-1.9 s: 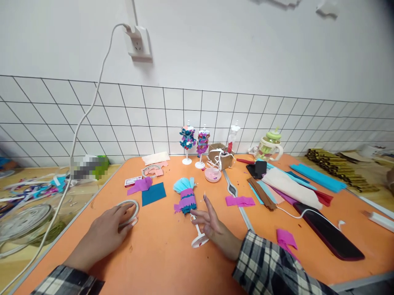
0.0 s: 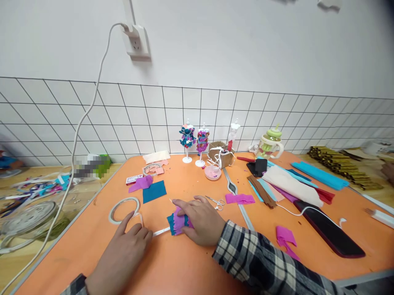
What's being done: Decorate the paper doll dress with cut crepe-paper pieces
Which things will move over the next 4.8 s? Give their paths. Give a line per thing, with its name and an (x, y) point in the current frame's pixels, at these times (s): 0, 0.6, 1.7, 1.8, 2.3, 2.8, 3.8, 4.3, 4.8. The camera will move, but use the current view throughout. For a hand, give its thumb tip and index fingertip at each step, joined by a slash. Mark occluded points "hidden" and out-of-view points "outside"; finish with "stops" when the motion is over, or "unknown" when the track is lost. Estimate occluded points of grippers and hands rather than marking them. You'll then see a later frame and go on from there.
mini mannequin in purple dress with light blue ruffle: (180, 221) (176, 228) (183, 227) (183, 228) (180, 228) (180, 230) (179, 231) (179, 230) (185, 228)
left hand: (138, 239)/(148, 245) (164, 252)/(164, 228) (174, 236)/(179, 234) (175, 236)/(179, 233) (175, 232)/(179, 232) (175, 233)/(174, 232) (176, 232)/(176, 236) stops
right hand: (182, 232)/(172, 202) (186, 231)/(176, 206) (185, 230)/(176, 208) (186, 230)/(176, 209) (186, 230)/(182, 227) (186, 224)/(179, 225) (182, 229)/(178, 231) (187, 231)/(182, 231) (185, 206)/(183, 204)

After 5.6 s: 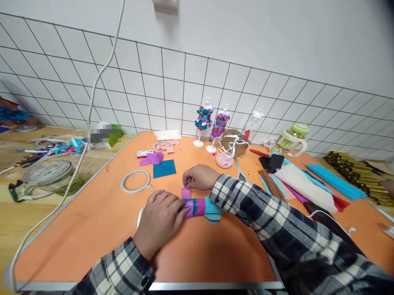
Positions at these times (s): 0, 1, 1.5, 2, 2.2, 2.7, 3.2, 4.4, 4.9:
mini mannequin in purple dress with light blue ruffle: (195, 207) (184, 206) (184, 205) (184, 204) (184, 204) (193, 195) (191, 191) (192, 192) (196, 183)
left hand: (185, 207)/(184, 207) (182, 207)/(182, 202) (181, 206)/(180, 200) (178, 203)/(180, 203) (172, 201)/(176, 198) (184, 197)/(181, 173) (187, 199)/(188, 177) (191, 201)/(191, 185) (174, 193)/(182, 162)
right hand: (187, 188)/(186, 186) (189, 206)/(187, 206) (188, 206)/(184, 204) (190, 207)/(186, 207) (189, 213)/(183, 208) (218, 184)/(215, 177) (218, 193)/(210, 184) (215, 188)/(211, 184) (218, 155)/(211, 155)

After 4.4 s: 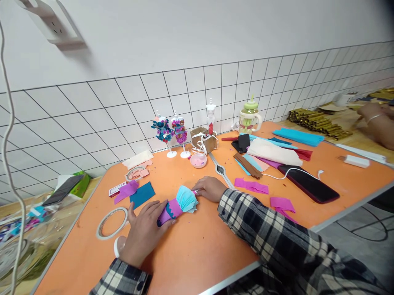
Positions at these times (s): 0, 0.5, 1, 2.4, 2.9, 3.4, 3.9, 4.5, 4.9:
mini mannequin in purple dress with light blue ruffle: (173, 209) (162, 203) (128, 201) (140, 199) (156, 193) (147, 203) (143, 206) (151, 196) (167, 170)
left hand: (174, 218)/(170, 203) (139, 225)/(145, 188) (127, 207)/(133, 202) (143, 205)/(148, 200) (147, 212)/(155, 200) (144, 209)/(147, 198) (137, 214)/(144, 201) (131, 211)/(141, 196) (131, 193)/(140, 179)
right hand: (196, 193)/(191, 192) (176, 166)/(170, 169) (165, 185)/(162, 176) (160, 230)/(157, 234) (153, 232)/(153, 236) (152, 243)/(157, 245) (154, 244)/(158, 248) (158, 230)/(161, 232) (168, 199)/(167, 202)

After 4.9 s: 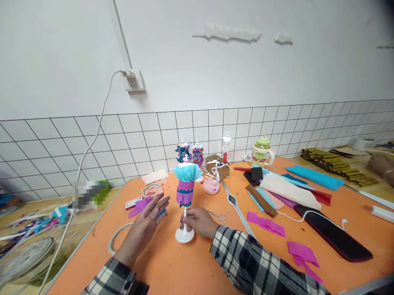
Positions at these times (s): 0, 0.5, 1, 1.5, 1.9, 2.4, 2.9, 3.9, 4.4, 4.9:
mini mannequin in purple dress with light blue ruffle: (185, 191) (182, 198) (180, 202) (178, 203) (184, 193) (192, 175) (177, 179) (178, 182) (178, 190) (178, 187)
left hand: (158, 207)/(163, 196) (179, 203)/(174, 189) (181, 208)/(177, 190) (182, 210)/(177, 196) (173, 208)/(169, 197) (174, 210)/(173, 204) (182, 219)/(183, 215) (184, 226)/(184, 216) (185, 224)/(186, 223) (183, 222)/(186, 224)
right hand: (183, 220)/(181, 224) (185, 224)/(182, 228) (185, 227)/(181, 231) (184, 229)/(181, 232) (188, 216)/(188, 216) (194, 195)/(192, 199) (180, 206)/(182, 205) (178, 213)/(182, 211) (174, 219)/(180, 217) (177, 216)/(180, 218)

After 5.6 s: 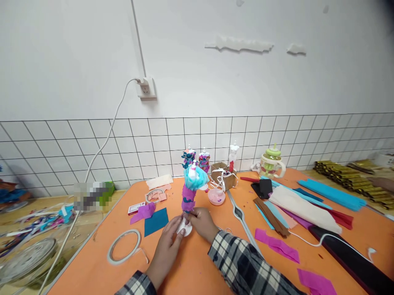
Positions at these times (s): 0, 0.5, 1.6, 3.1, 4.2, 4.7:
mini mannequin in purple dress with light blue ruffle: (189, 196) (183, 193) (192, 181) stops
long magenta crepe strip: (277, 245) (277, 245) (277, 245) (277, 245) (264, 232) (200, 249)
folded magenta crepe scrap: (316, 284) (316, 284) (316, 284) (316, 292) (187, 227) (180, 256)
left hand: (183, 230)/(185, 219) (178, 223)/(179, 216) (188, 242)/(193, 235) (190, 244)/(194, 236) (183, 230)/(183, 233) (181, 246)/(180, 249)
right hand: (183, 212)/(183, 222) (184, 215)/(184, 223) (193, 197)/(193, 196) (303, 280)/(297, 279) (269, 233)/(263, 231) (182, 218)/(182, 217)

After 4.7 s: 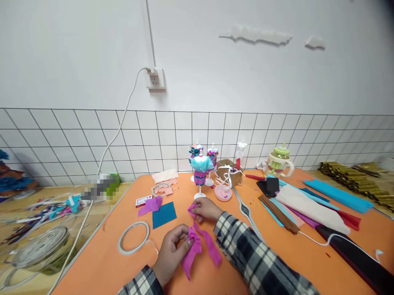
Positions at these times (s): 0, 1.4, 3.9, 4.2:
long magenta crepe strip: (208, 242) (176, 199) stops
folded magenta crepe scrap: (192, 248) (188, 222) (183, 208) (183, 208)
cream crepe paper piece: (164, 175) (164, 175) (167, 166) (162, 173)
left hand: (194, 239)/(192, 242) (187, 211)/(186, 214) (168, 167)/(165, 166) (168, 170)/(162, 170)
right hand: (191, 212)/(190, 211) (227, 222)/(220, 221) (217, 224)/(211, 220) (218, 223)/(212, 220)

